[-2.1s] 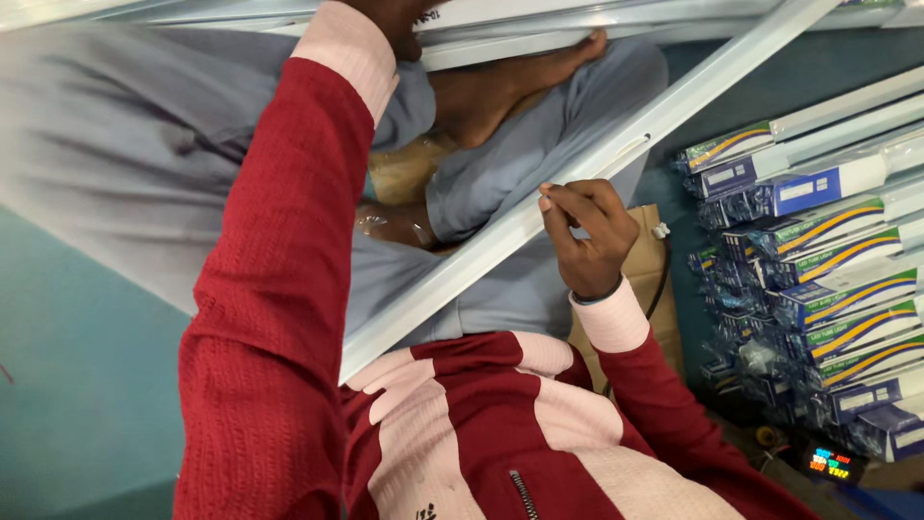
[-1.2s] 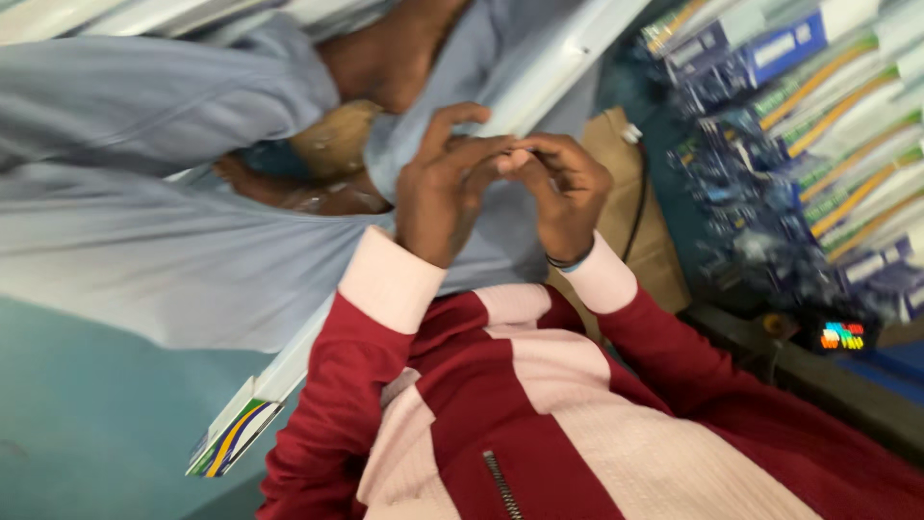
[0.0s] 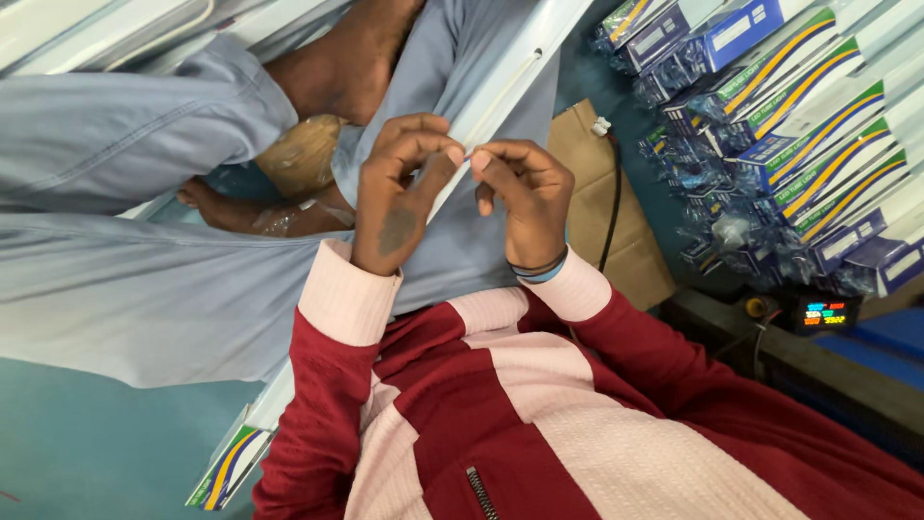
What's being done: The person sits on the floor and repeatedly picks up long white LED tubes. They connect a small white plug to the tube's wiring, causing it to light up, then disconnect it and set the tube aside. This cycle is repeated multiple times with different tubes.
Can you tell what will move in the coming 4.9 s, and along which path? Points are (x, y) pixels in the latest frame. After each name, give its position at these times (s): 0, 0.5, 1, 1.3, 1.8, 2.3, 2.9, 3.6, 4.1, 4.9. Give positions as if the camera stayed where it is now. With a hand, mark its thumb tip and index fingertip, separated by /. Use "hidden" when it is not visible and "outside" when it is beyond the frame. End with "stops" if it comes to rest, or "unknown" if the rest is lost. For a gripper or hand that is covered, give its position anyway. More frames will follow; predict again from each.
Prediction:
long white LED tube: (498, 95) (510, 105) (505, 109) (504, 113) (502, 124) (507, 114) (502, 120) (493, 116) (495, 117) (463, 96)
small white plug on black cable: (601, 127) (601, 127) (601, 127) (601, 127) (601, 127) (601, 127) (591, 133) (505, 158) (506, 157) (481, 160)
left hand: (457, 158)/(459, 150) (460, 161)/(463, 154) (456, 171)/(457, 162) (448, 158)/(455, 159) (465, 176)/(463, 168) (470, 179)/(468, 169) (472, 176)/(471, 168) (468, 178)/(466, 171) (471, 180)/(466, 173) (456, 182)/(450, 174)
right hand: (483, 155)/(480, 154) (484, 163)/(481, 159) (473, 161)/(467, 161) (470, 165)/(470, 161) (481, 162)/(487, 164) (517, 154)/(509, 163) (608, 178)/(616, 175) (573, 151)/(569, 150) (561, 151)/(564, 154) (557, 140)/(552, 140)

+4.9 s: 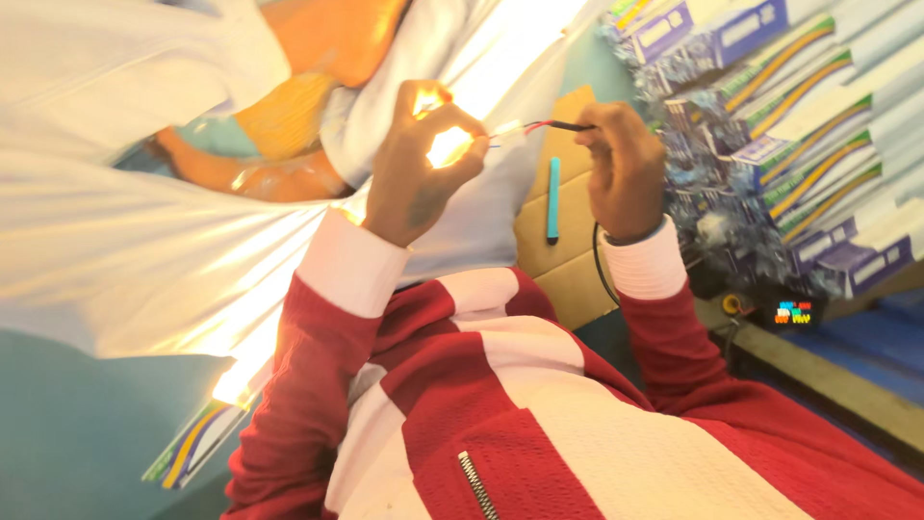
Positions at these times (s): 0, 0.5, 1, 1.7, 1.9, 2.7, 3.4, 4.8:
long white LED tube: (498, 61) (549, 78) (549, 90) (560, 62) (561, 52) outside outside hidden
small white plug on black cable: (508, 133) (555, 143) (549, 152) (648, 89) (651, 91) (750, 120) stops
left hand: (479, 152)/(474, 143) (505, 159)/(503, 151) (505, 167)/(499, 160) (489, 184)/(461, 91) (473, 195)/(461, 124) (638, 89)/outside outside unknown
right hand: (591, 120)/(585, 119) (632, 154)/(638, 137) (628, 160)/(630, 144) (669, 150)/(684, 136) (656, 154)/(681, 127) outside outside outside

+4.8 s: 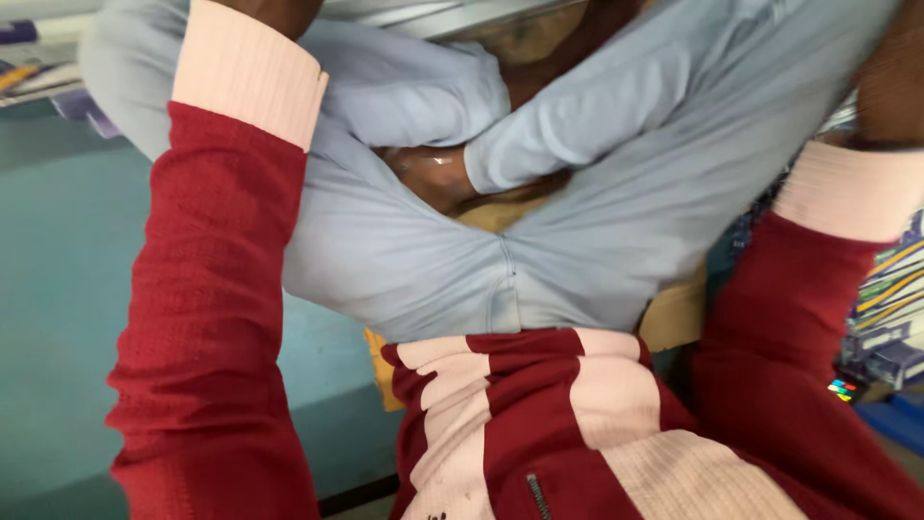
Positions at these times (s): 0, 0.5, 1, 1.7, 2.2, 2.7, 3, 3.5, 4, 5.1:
long white LED tube: hidden outside (487, 90) (553, 130) (578, 128) (647, 120) (635, 132) (641, 159) (637, 159) (618, 163)
right hand: (826, 6)/outside (718, 36)/outside (646, 79)/(658, 42) (705, 101)/(695, 89) (566, 156)/(587, 98) (539, 161)/(543, 146) (550, 172)/(557, 159) (573, 197)/(576, 175) (575, 194)/(570, 178) outside

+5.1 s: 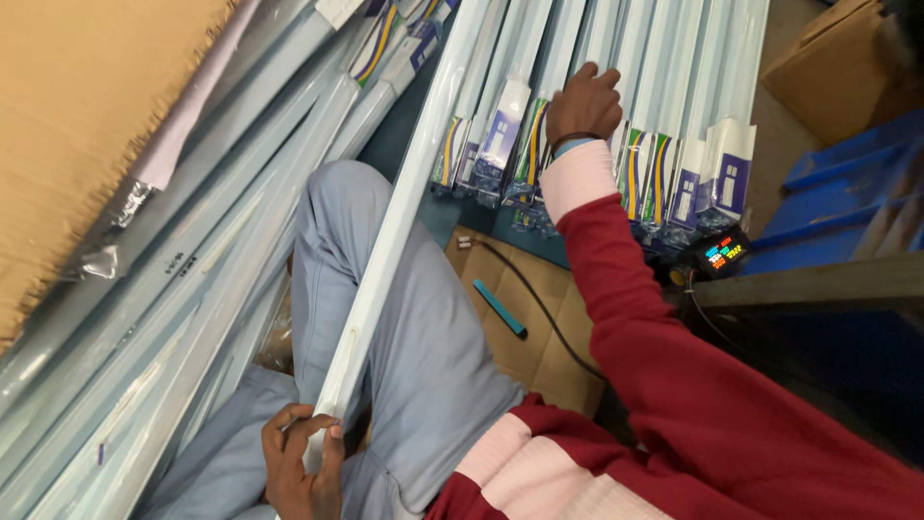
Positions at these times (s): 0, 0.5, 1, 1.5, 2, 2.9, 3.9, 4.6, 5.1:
long white LED tube: (354, 347) (355, 348) (356, 355) (349, 349) (322, 376) (335, 377) (308, 391) (315, 382) (317, 381)
small white plug on black cable: (463, 243) (463, 243) (463, 243) (463, 243) (463, 243) (463, 243) (341, 389) stops
left hand: (338, 425)/(330, 418) (342, 422)/(334, 415) (343, 424)/(335, 418) (332, 426)/(328, 421) (326, 436)/(317, 431) (329, 436)/(318, 432) (315, 436)/(308, 432) (321, 430)/(311, 430) (321, 428)/(312, 426)
right hand: (558, 89)/(590, 70) (582, 77)/(599, 80) (585, 62)/(604, 78) (529, 99)/(559, 107) (328, 439)/(327, 424) (493, 262)/(491, 258) (370, 368)/(367, 359) (376, 373)/(376, 365) (375, 373)/(377, 367)

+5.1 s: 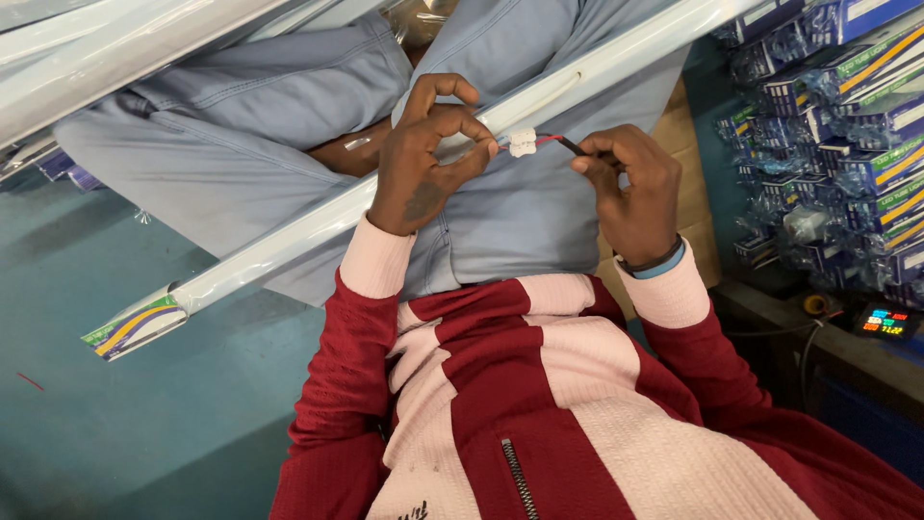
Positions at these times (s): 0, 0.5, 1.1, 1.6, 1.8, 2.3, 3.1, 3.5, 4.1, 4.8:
long white LED tube: (534, 104) (531, 100) (527, 104) (534, 131) (539, 132) (495, 141) (506, 122) (527, 122) (583, 165) outside
small white plug on black cable: (523, 142) (526, 138) (525, 139) (524, 161) (524, 165) (458, 161) (453, 149) (615, 103) (675, 148) (675, 148)
left hand: (492, 150)/(486, 139) (488, 149)/(482, 140) (485, 151)/(479, 143) (494, 167)/(490, 161) (498, 173)/(492, 165) (476, 174)/(467, 160) (480, 170)/(456, 156) (508, 162)/(499, 136) (503, 229)/(503, 167) (557, 265)/(554, 174)
right hand: (576, 154)/(588, 150) (574, 156)/(586, 152) (564, 168)/(576, 166) (577, 177)/(589, 175) (577, 182)/(589, 178) (576, 180)/(573, 165) (578, 168)/(571, 159) (693, 169)/(694, 159) (567, 224)/(556, 207) outside

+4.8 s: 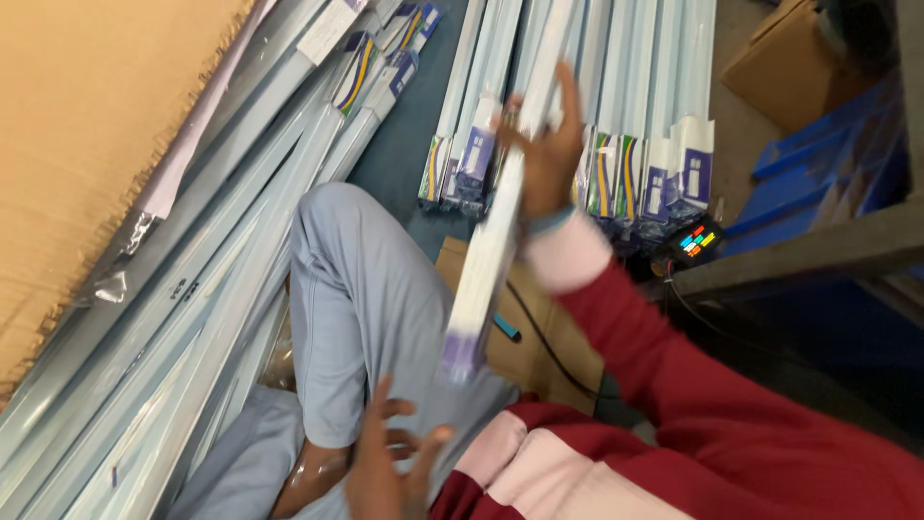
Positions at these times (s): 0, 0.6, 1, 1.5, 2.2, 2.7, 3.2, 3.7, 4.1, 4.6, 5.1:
long white LED tube: (546, 72) (675, 21) hidden hidden hidden hidden hidden hidden hidden hidden hidden
long white LED tube: hidden hidden (229, 387) (244, 454) (274, 417) (274, 403) (282, 396) (292, 400) (296, 396) (310, 375) (317, 432)
left hand: (434, 438)/(379, 392) (344, 440)/(292, 418) outside outside (293, 416)/(280, 410) (301, 414)/(288, 410) (302, 410)/(294, 408) (312, 408)/(302, 407) (315, 410)/(303, 410) (318, 398)/(309, 396) (334, 444)/(327, 439)
right hand: (496, 126)/(556, 68) (639, 63)/(662, 45) (489, 81)/(509, 44) (283, 376)/(276, 338) (305, 409)/(290, 395) (300, 413)/(298, 401) (309, 405)/(307, 399) (321, 369)/(319, 364) (315, 397)/(325, 389) (484, 288)/(489, 281) (463, 273)/(465, 268)

